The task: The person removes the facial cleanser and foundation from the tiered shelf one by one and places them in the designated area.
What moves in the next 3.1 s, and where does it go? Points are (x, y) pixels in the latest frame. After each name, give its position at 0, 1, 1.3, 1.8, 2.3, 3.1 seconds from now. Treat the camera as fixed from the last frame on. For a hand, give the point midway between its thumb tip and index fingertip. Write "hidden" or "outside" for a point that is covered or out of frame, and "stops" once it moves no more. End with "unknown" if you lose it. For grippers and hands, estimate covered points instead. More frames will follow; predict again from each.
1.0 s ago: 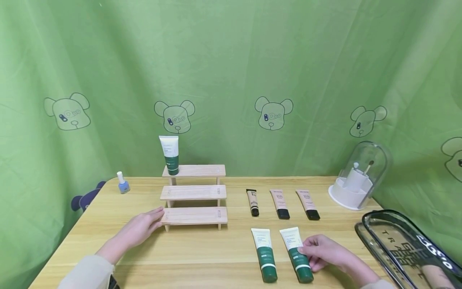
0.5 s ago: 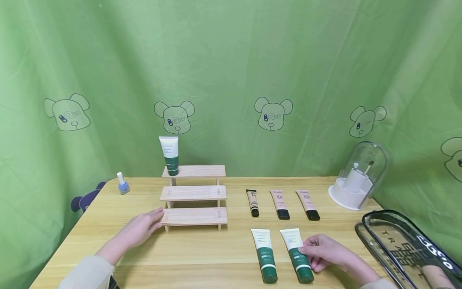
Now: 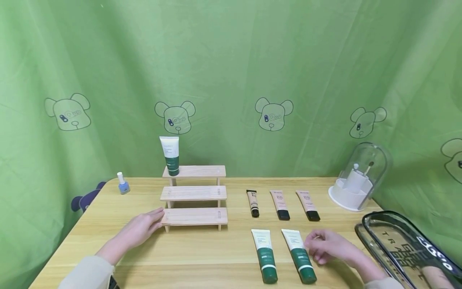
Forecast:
right hand: (315, 242) (263, 188) (242, 180) (210, 157) (194, 141) (189, 141)

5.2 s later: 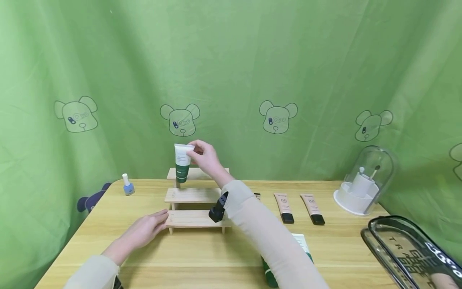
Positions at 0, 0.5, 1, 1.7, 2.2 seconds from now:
green and white facial cleanser tube: (183, 163) (202, 178) (244, 192) (303, 215) (331, 242)
right hand: (199, 150) (217, 161) (261, 170) (319, 191) (340, 217)

